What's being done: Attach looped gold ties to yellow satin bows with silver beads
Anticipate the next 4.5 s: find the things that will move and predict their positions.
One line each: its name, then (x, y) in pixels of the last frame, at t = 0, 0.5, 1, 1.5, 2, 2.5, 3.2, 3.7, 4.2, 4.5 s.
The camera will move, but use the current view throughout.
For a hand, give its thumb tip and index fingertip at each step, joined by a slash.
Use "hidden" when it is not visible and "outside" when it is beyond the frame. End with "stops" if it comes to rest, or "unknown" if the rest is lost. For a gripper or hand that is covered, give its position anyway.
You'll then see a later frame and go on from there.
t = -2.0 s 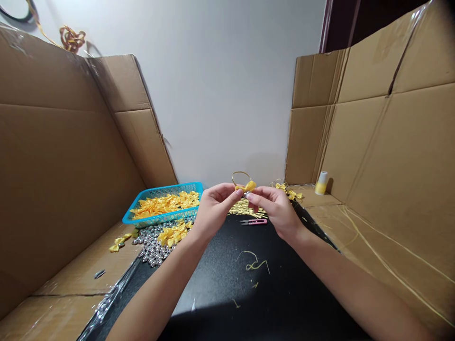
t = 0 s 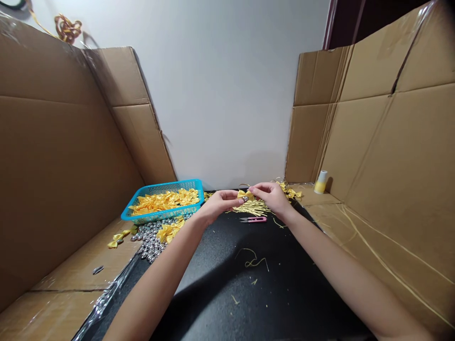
yellow satin bow with silver bead and gold loop: (245, 196) (247, 199) (243, 200) (243, 201) (242, 201) (280, 189) (283, 188) (302, 167) (304, 161) (281, 202)
left hand: (245, 201)/(246, 199) (249, 204)/(246, 205) (250, 204)/(246, 197) (246, 201)/(244, 200) (244, 200)/(241, 199) (237, 204)/(232, 211) (240, 206)/(234, 211) (243, 204)/(238, 210) (244, 205)/(237, 211) (260, 212)/(256, 203)
right hand: (248, 189)/(249, 192) (249, 188)/(251, 190) (246, 200)/(250, 189) (246, 201)/(248, 190) (241, 204)/(243, 203) (277, 188)/(277, 189) (279, 181)/(281, 188) (300, 154)/(308, 162) (315, 146)/(314, 159) (270, 182)/(279, 191)

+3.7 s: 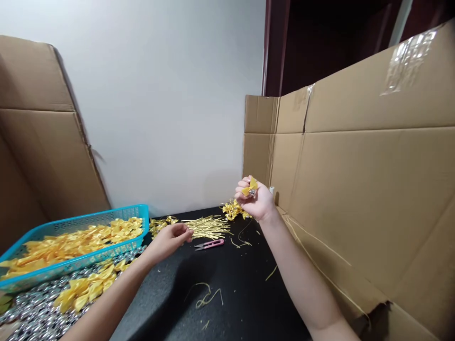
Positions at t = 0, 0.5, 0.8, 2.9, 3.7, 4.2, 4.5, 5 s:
yellow satin bow with silver bead and gold loop: (250, 188) (253, 182) (233, 224) hidden (241, 225) stops
thin gold tie string: (206, 298) (206, 298) (206, 298) (206, 298) (206, 298) (215, 301) (213, 298) (209, 292)
left hand: (196, 231)/(191, 239) (198, 232)/(191, 240) (211, 238)/(209, 229) (206, 238)/(206, 236) (200, 316)/(208, 284) outside/(221, 296) (208, 340)/(215, 295) (204, 319)/(211, 288)
right hand: (247, 177)/(252, 184) (259, 170)/(258, 181) (221, 205)/(229, 214) unknown

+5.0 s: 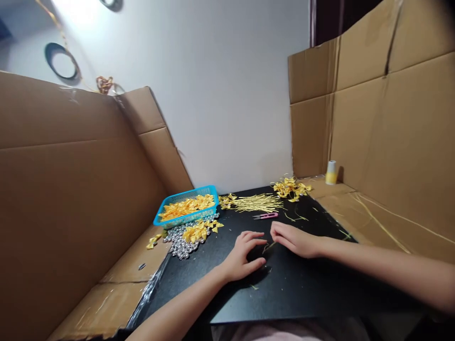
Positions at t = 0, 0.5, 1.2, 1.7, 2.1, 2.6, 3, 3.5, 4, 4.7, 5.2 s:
thin gold tie string: (269, 246) (261, 225) (253, 231) (248, 225) (255, 224) (254, 204) (261, 199) (277, 180) (271, 182) (277, 182) (274, 202)
left hand: (268, 263)/(270, 244) (264, 211)/(267, 216) (255, 212)/(259, 225) (247, 210)/(242, 226) (256, 219)/(253, 235) (256, 217)/(253, 233) (262, 225)/(261, 241) (272, 238)/(270, 255) (270, 179)/(271, 178) (272, 214)/(273, 220) (274, 229)/(274, 235)
right hand: (274, 236)/(277, 244) (257, 204)/(262, 211) (256, 214)/(259, 221) (250, 225)/(250, 227) (251, 218)/(253, 217) (253, 186)/(255, 185) (261, 174)/(263, 173) (271, 162)/(273, 163) (266, 169)/(266, 170) (277, 158)/(281, 160) (269, 175)/(268, 177)

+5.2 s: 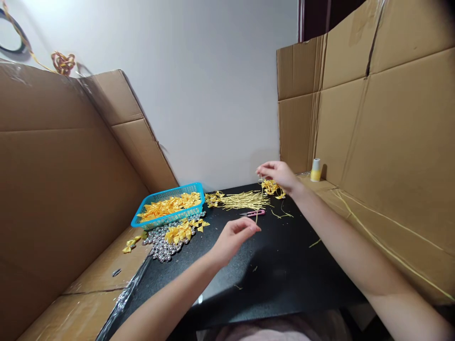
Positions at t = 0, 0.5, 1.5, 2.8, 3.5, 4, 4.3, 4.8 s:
thin gold tie string: (259, 201) (248, 248) (244, 247) (249, 243) (247, 243) (247, 241) stops
left hand: (258, 229)/(259, 234) (268, 275)/(271, 280) (243, 228)/(252, 240) (254, 235)/(254, 244) (248, 230)/(248, 238) (249, 231)/(248, 239) (248, 230)/(247, 239) (247, 234)/(247, 245)
right hand: (255, 173)/(254, 176) (229, 237)/(226, 238) (254, 232)/(247, 231) (252, 229)/(251, 231) (250, 233)/(253, 234) (250, 234)/(252, 234) (251, 234)/(255, 234) (252, 235)/(253, 238)

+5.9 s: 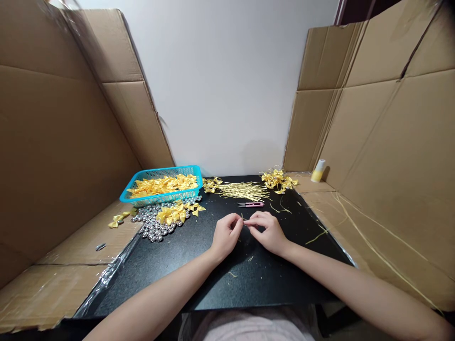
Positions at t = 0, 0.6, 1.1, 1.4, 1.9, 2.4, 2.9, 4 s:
thin gold tie string: (242, 227) (244, 231) (243, 232) (243, 233) (244, 233) (244, 234) (245, 237) (248, 241)
left hand: (243, 219)/(243, 229) (246, 220)/(247, 223) (244, 220)/(244, 227) (245, 220)/(244, 227) (247, 220)/(248, 227) (247, 222)/(248, 229) (250, 226)/(248, 235) (253, 237)/(248, 245)
right hand: (249, 224)/(243, 227) (251, 225)/(250, 226) (253, 223)/(246, 225) (253, 223)/(244, 223) (248, 221)/(243, 217) (248, 221)/(244, 218) (248, 225)/(245, 223) (248, 235)/(250, 233)

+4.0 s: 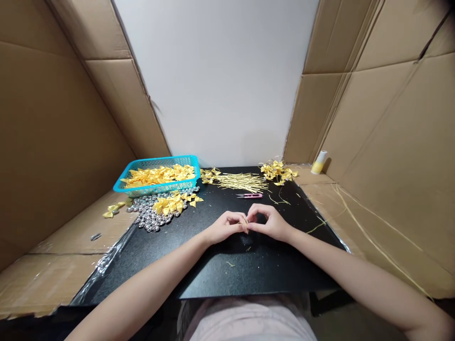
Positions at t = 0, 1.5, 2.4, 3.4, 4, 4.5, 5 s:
left hand: (250, 228)/(246, 236) (249, 227)/(246, 234) (249, 226)/(246, 233) (249, 223)/(252, 221) (253, 226)/(250, 220) (249, 220)/(237, 215) (244, 222)/(241, 223)
right hand: (246, 226)/(248, 224) (247, 225)/(250, 225) (248, 222)/(251, 225) (252, 212)/(256, 216) (251, 217)/(253, 219) (254, 219)/(254, 216) (251, 220)/(246, 221)

